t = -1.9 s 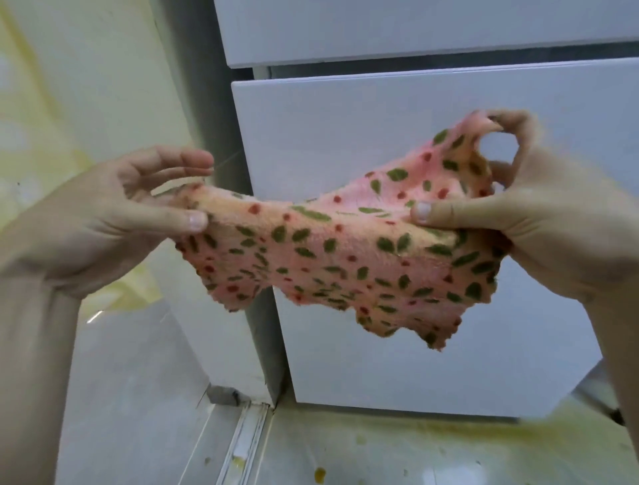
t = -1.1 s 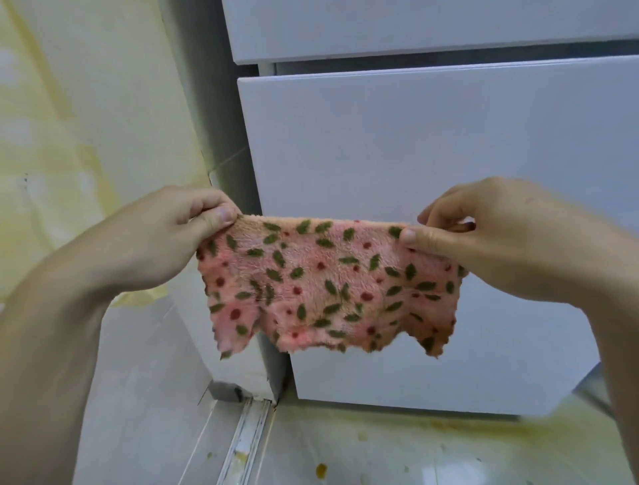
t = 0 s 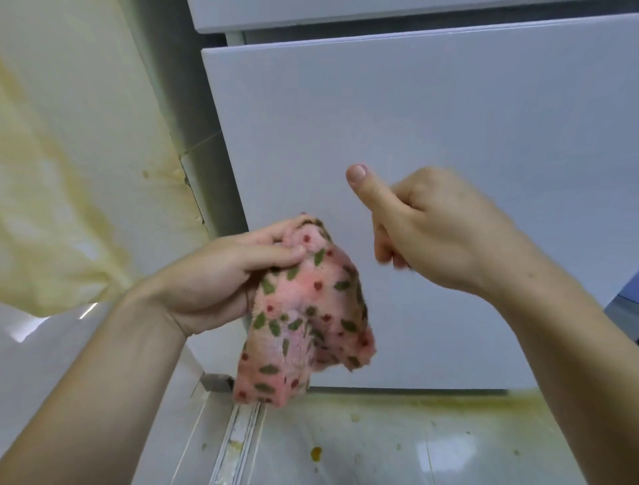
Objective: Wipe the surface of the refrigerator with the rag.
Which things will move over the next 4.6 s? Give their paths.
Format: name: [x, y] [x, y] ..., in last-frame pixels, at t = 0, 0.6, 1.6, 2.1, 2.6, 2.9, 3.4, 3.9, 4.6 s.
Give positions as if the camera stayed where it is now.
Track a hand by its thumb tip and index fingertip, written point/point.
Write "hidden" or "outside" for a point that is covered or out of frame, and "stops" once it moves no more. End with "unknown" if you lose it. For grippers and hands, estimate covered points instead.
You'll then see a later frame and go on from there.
pink leaf-patterned rag: [303, 312] [296, 233] [307, 283] [308, 241] [292, 219] [291, 203] [254, 102] [305, 293] [332, 214]
left hand: [304, 253]/[333, 237] [256, 190]/[294, 196] [255, 140]/[327, 202] [294, 204]/[317, 187] [258, 191]/[259, 168] [190, 181]/[162, 136] [189, 189]/[155, 141] [204, 197]/[163, 151] [212, 203]/[168, 156]
right hand: [348, 173]/[389, 257] [330, 186]/[328, 228] [329, 158]/[302, 212] [363, 207]/[351, 212] [284, 232]/[303, 198] [271, 216]/[269, 173] [201, 116]/[226, 52] [288, 308]/[272, 279] [305, 228]/[301, 190]

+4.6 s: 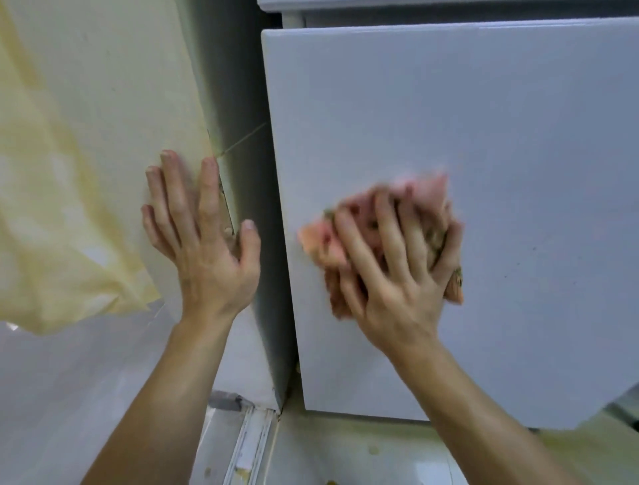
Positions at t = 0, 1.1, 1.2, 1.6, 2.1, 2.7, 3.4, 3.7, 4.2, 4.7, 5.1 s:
pink leaf-patterned rag: [384, 235] [429, 352] [433, 342] [525, 186] [465, 347] [522, 302] [626, 245] [565, 336] outside outside outside
left hand: [243, 213]/[199, 158] [349, 265]/[339, 206] [353, 266]/[344, 206] [384, 253]/[390, 195] [401, 260]/[407, 202] [435, 260]/[459, 195] [479, 257]/[512, 186] [496, 263]/[514, 186] [541, 265]/[563, 183] [545, 264]/[563, 179] [579, 263]/[600, 181]
right hand: [349, 248]/[352, 206] [425, 367]/[396, 336] [425, 357]/[400, 326] [494, 201]/[529, 146] [452, 353]/[441, 321] [491, 310]/[509, 266] [590, 266]/[631, 214] [534, 343]/[555, 306] outside outside [637, 347]/outside

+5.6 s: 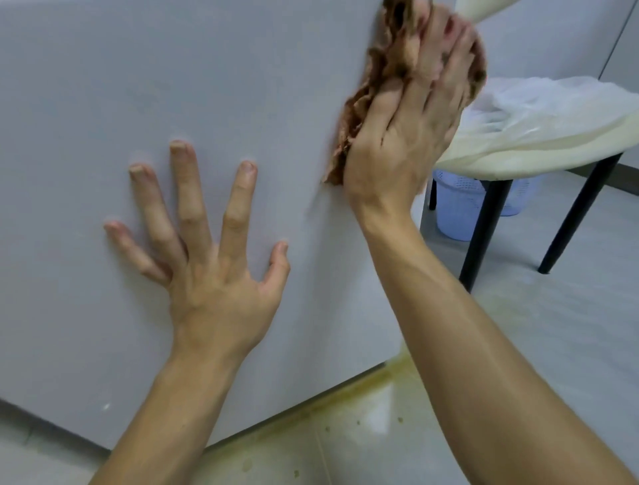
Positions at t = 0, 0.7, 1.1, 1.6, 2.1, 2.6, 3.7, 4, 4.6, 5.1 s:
pink leaf-patterned rag: [404, 80] [384, 296] [221, 270] [244, 249] [197, 378] [125, 224] outside [63, 392] outside [185, 261]
left hand: [273, 236]/[232, 160] [246, 250]/[198, 187] [104, 254]/[58, 188] [87, 295]/[33, 238] [24, 326]/outside [37, 342]/outside outside outside outside outside
right hand: [401, 96]/[444, 51] [389, 290]/[411, 301] [199, 294]/[184, 252] [242, 271]/[228, 225] [222, 382]/[170, 370] [126, 265]/[117, 213] outside [106, 391]/[40, 390] outside [186, 290]/[159, 247]

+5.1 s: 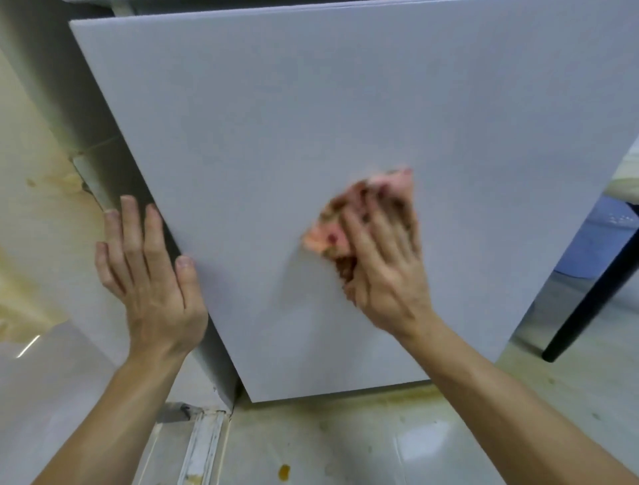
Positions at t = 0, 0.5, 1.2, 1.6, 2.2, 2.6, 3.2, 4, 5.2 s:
pink leaf-patterned rag: [366, 222] [288, 316] [351, 270] [295, 360] [267, 383] [347, 287] [434, 243] [507, 244] [464, 340]
left hand: [180, 258]/[141, 208] [193, 264]/[145, 214] [247, 313]/[199, 277] [213, 341]/[189, 294] [212, 333]/[190, 292] [255, 332]/[239, 296] [317, 341]/[307, 297] [336, 337]/[335, 293] [333, 332]/[313, 293]
right hand: [357, 248]/[353, 206] [305, 325]/[271, 305] [346, 302]/[341, 267] [328, 369]/[290, 358] [287, 394]/[259, 390] [356, 307]/[339, 281] [425, 272]/[425, 233] [486, 283]/[511, 235] [441, 351]/[473, 325]

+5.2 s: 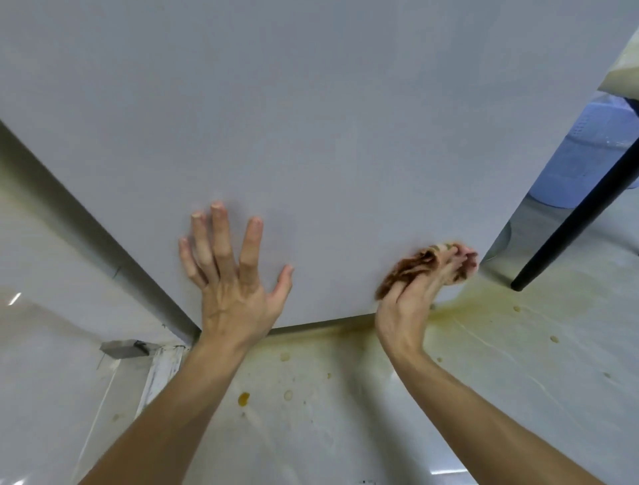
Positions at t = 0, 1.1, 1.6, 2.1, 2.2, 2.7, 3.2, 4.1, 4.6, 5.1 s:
pink leaf-patterned rag: [429, 268] [167, 241] [232, 309] [100, 30] [130, 190] [331, 130] [169, 241] [110, 184] outside outside
left hand: [281, 262]/[245, 213] [141, 255]/[104, 210] [139, 258]/[94, 212] [95, 213]/[41, 155] [93, 216]/[40, 152] [132, 202]/[61, 147] [89, 197]/[47, 141] outside outside [3, 34]/outside
right hand: [404, 280]/[440, 252] [196, 259]/[167, 236] [252, 323]/[222, 310] [162, 90]/[100, 7] [165, 207]/[124, 179] [356, 164]/[339, 82] [189, 251]/[153, 229] [153, 193]/[90, 164] outside [311, 57]/outside

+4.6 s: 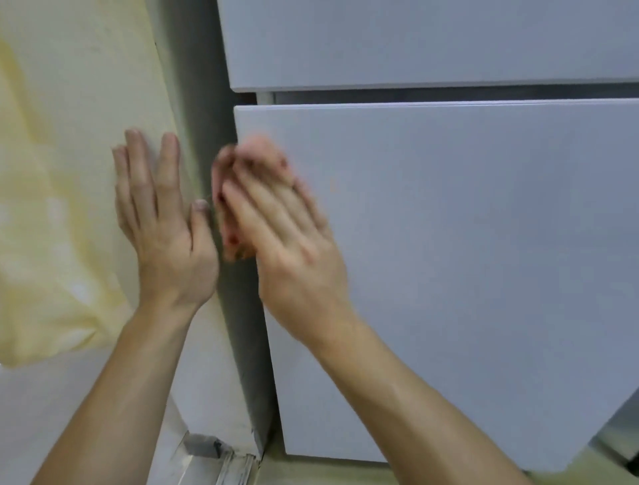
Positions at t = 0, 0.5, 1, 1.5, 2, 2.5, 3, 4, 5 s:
pink leaf-patterned rag: [255, 195] [464, 238] [464, 254] outside [488, 136] [283, 277] [331, 125] outside outside
left hand: [190, 198]/[159, 138] [287, 240]/[269, 190] [371, 248]/[369, 189] [399, 265]/[400, 207] [319, 246]/[316, 190] [204, 258]/[176, 206] [197, 255]/[179, 205] [280, 281]/[243, 239] [361, 294]/[355, 241]
right hand: [271, 213]/[248, 176] [471, 270]/[465, 213] [464, 286]/[474, 232] [619, 294]/outside [453, 196]/[506, 119] [311, 303]/[274, 260] [332, 168]/[345, 99] [627, 274]/outside [619, 317]/outside

